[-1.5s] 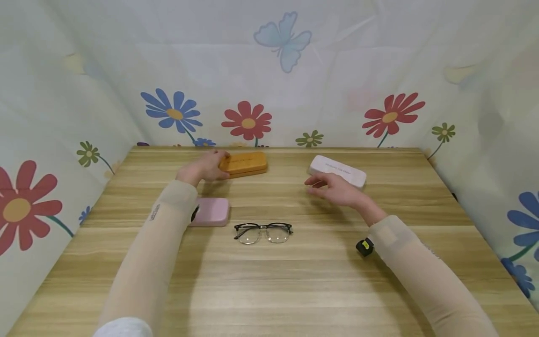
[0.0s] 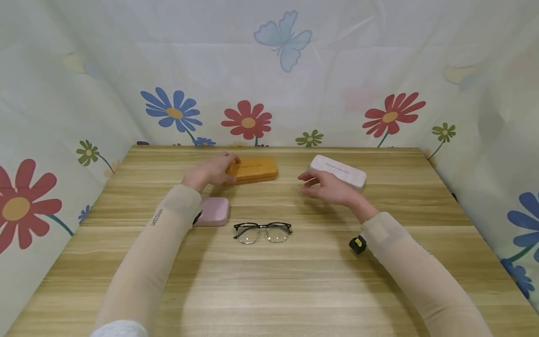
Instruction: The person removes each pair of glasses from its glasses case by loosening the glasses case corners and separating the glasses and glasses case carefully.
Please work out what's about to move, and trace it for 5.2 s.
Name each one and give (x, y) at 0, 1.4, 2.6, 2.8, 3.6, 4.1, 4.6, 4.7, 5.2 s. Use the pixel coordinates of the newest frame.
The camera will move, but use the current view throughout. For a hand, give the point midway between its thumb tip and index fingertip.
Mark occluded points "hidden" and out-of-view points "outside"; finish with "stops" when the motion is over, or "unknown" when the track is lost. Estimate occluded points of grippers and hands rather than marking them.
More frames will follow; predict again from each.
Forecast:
orange glasses case: (253, 169) (267, 180) (276, 187) (277, 188) (278, 193) stops
left hand: (235, 172) (248, 180) (258, 187) (259, 187) (260, 193) (259, 194) (248, 195) stops
right hand: (295, 184) (289, 184) (289, 186) (290, 188) (292, 193) stops

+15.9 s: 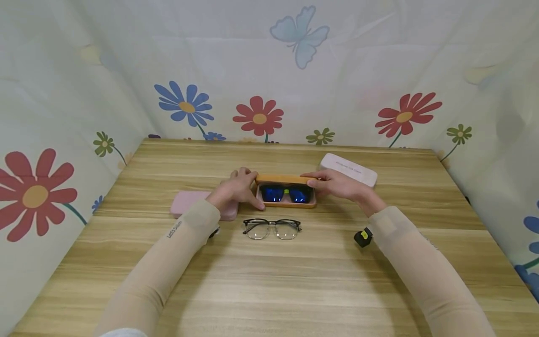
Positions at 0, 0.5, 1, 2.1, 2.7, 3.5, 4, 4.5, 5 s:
right hand: (298, 179) (299, 177) (299, 175) (298, 173) (298, 174) (298, 169) (292, 170) (290, 183) (286, 188)

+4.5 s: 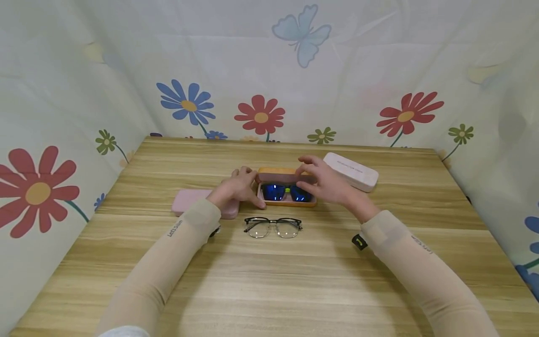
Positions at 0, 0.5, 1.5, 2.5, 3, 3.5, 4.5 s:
right hand: (291, 181) (287, 187) stops

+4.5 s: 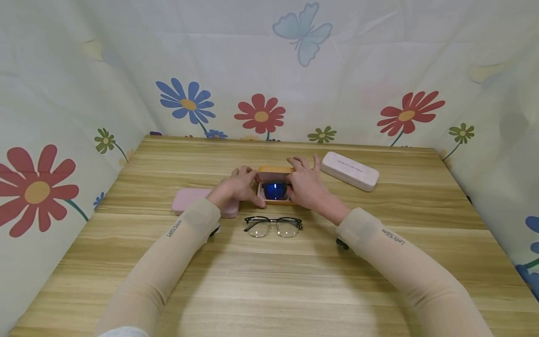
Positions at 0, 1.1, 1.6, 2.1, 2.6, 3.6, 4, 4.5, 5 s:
blue-lens sunglasses: (286, 190) (291, 189) (296, 190) (302, 191) (309, 192) (323, 195) (327, 200) (330, 207) (332, 216)
right hand: (285, 188) (289, 186) (293, 186) (298, 188) (305, 188) (320, 192) (323, 197) (326, 205) (327, 212)

